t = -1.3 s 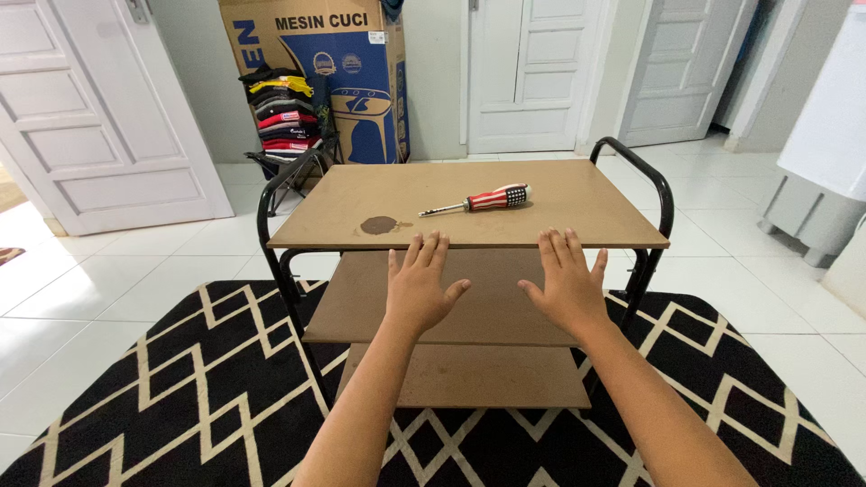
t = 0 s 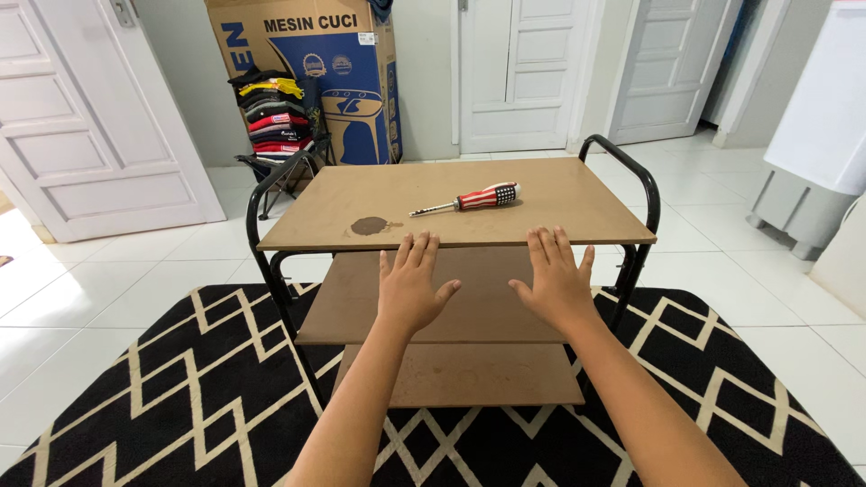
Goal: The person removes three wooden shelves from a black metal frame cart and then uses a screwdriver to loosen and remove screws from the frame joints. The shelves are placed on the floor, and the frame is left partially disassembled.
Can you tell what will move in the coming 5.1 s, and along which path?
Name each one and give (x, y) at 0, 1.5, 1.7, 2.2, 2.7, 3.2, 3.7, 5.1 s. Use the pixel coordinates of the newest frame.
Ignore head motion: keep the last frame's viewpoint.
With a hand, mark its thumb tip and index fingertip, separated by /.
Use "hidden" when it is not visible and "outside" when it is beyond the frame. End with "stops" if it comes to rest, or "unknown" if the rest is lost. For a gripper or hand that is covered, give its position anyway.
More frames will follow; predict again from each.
red and white screwdriver: (472, 200) (472, 200) (468, 202) (476, 208) (523, 184) (743, 227) (712, 389) hidden
left hand: (459, 284)/(433, 236) (456, 272)/(437, 235) (448, 253)/(434, 244) (426, 235)/(417, 222) (476, 244)/(467, 230) (621, 329)/(615, 319) (610, 425)/(596, 404) (502, 348)/(492, 343)
right hand: (511, 283)/(533, 232) (501, 223)/(513, 204) (489, 212)/(492, 187) (492, 216)/(492, 193) (538, 197)/(548, 187) (733, 253)/(741, 244) (705, 406)/(722, 396) (616, 375)/(614, 370)

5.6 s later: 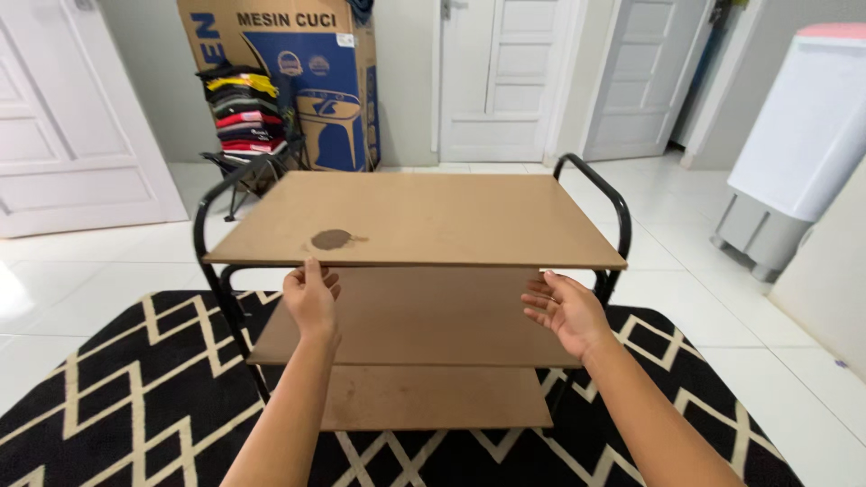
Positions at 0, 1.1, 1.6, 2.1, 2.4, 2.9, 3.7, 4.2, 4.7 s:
wooden shelf with dark stain: (421, 215) (428, 215) (428, 216) (382, 188) (275, 178) outside outside outside outside
left hand: (308, 260)/(315, 269) (309, 246)/(281, 251) (310, 238)/(281, 236) (266, 232)/(223, 224) (152, 266)/(128, 250) outside outside outside outside
right hand: (549, 274)/(536, 276) (550, 249)/(544, 251) (557, 257)/(546, 255) (537, 249)/(531, 245) (456, 230)/(453, 229) (255, 263)/(254, 269) (107, 427)/(103, 432) (104, 459)/(131, 470) (135, 471)/(172, 482)

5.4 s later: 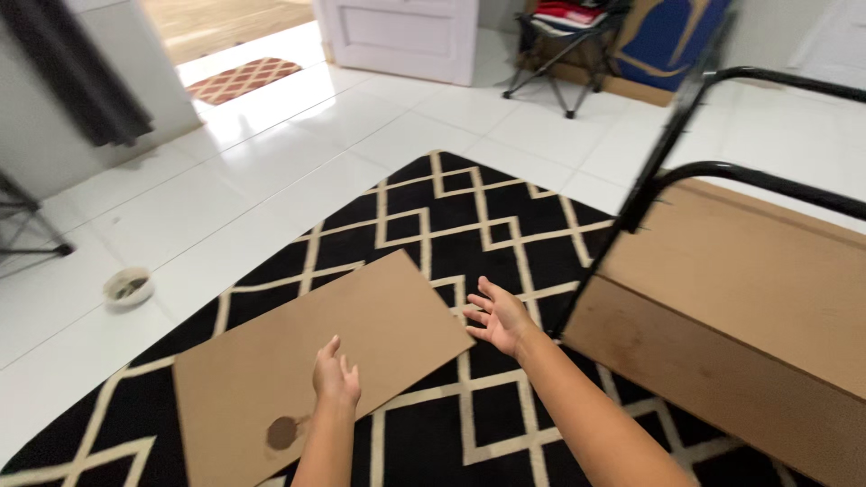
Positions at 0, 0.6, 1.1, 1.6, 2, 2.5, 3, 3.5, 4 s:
plain wooden shelf: (758, 277) (758, 277) (758, 277) (775, 305) (782, 306) (788, 309) (778, 310) (804, 323) (806, 343)
left hand: (337, 340)/(331, 339) (573, 297)/(560, 284) (677, 312)/(662, 308) (658, 291)/(645, 291) (663, 285)/(650, 288) (679, 282)/(676, 279) (647, 285)/(643, 283) (673, 294)/(662, 284) (674, 297)/(666, 297)
right hand: (484, 279)/(481, 285) (709, 306)/(673, 302) outside outside outside outside outside outside outside

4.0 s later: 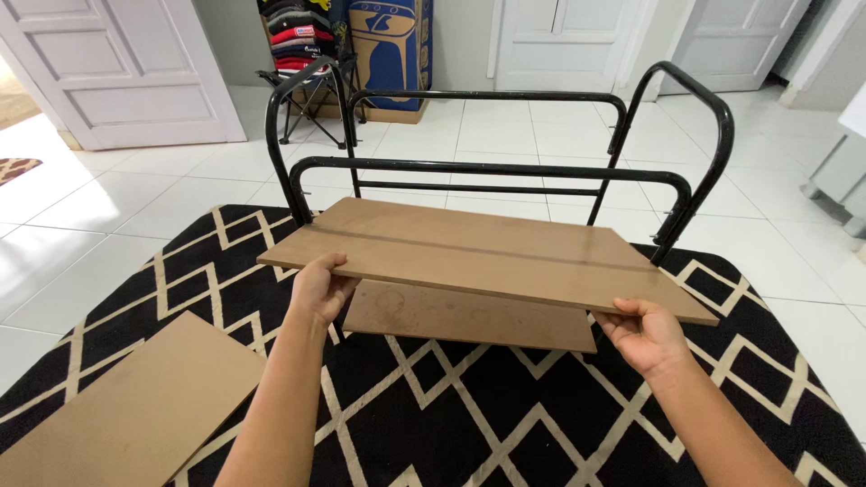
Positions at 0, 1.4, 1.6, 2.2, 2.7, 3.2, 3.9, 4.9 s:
plain wooden shelf: (480, 252) (495, 267) (469, 268) (302, 298) (105, 374) (90, 443) (135, 469) (154, 454)
left hand: (339, 254)/(345, 256) (288, 283)/(301, 283) (242, 290)/(266, 293) outside outside outside outside outside
right hand: (620, 298)/(615, 292) (700, 275)/(677, 281) (683, 276)/(656, 282) (472, 264)/(461, 268) (267, 300)/(266, 299) (221, 338)/(217, 337) (221, 380)/(226, 379) (227, 374)/(246, 370)

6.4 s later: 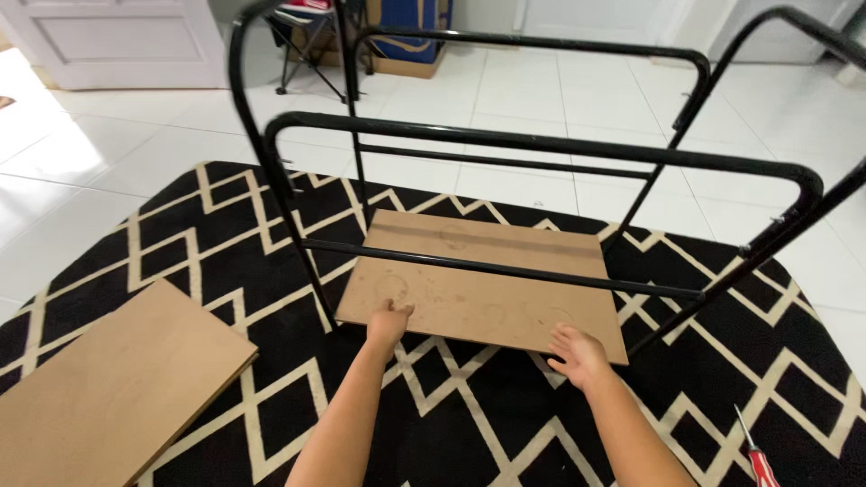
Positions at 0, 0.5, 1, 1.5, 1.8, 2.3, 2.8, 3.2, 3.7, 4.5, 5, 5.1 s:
wooden shelf with ring marks: (484, 281) (491, 285) (495, 280) (497, 287) (494, 291) (496, 314) (497, 330) (515, 328) (492, 331) (104, 432) (30, 451) (31, 449)
left hand: (413, 306)/(391, 300) (411, 310)/(413, 316) (399, 306)/(402, 304) (395, 309)/(392, 306) (390, 319)/(388, 316) (374, 344)/(378, 340) (358, 350)/(365, 352) (358, 344)/(357, 337) (325, 362)/(329, 360) outside outside outside
right hand: (564, 324)/(559, 324) (599, 352)/(589, 352) (599, 338)/(593, 336) (601, 343)/(602, 337) (603, 353)/(606, 347) (623, 365)/(626, 362) (650, 351)/(652, 347) (688, 333)/(682, 337) (685, 324)/(672, 328) (351, 382)/(339, 387) (230, 371)/(233, 375) (221, 365)/(222, 369)

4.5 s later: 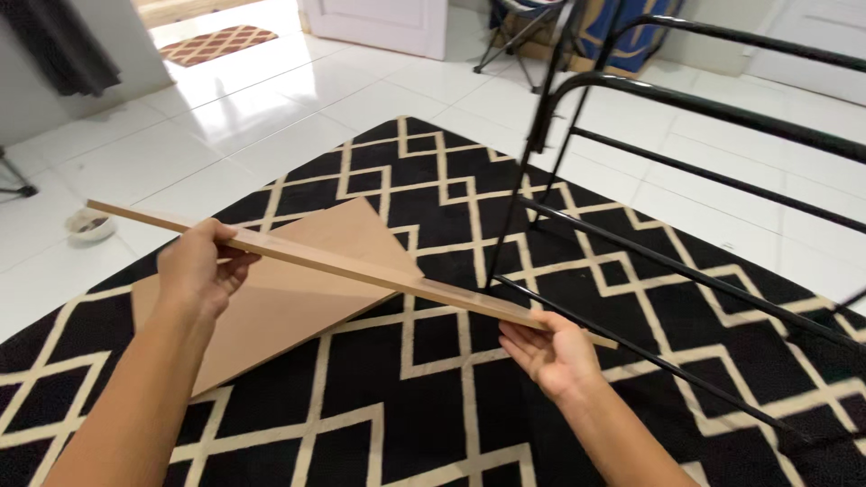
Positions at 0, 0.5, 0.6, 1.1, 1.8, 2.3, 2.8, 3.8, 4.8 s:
wooden shelf with ring marks: (359, 271) (291, 268) (288, 268) (299, 263) (310, 266) (315, 271) (333, 262) stops
left hand: (227, 232)/(235, 234) (154, 285)/(158, 285) (156, 295)/(157, 296) (187, 315)/(185, 313) (251, 343)/(253, 337) (248, 318)/(260, 323) (429, 280)/(402, 249) (812, 452)/(840, 398) outside/(864, 479)
right hand: (537, 314)/(519, 316) (428, 271)/(423, 277) (419, 265)/(414, 270) (411, 250)/(410, 253) (424, 241)/(429, 248) (450, 239)/(449, 242) (477, 259)/(489, 242) outside outside

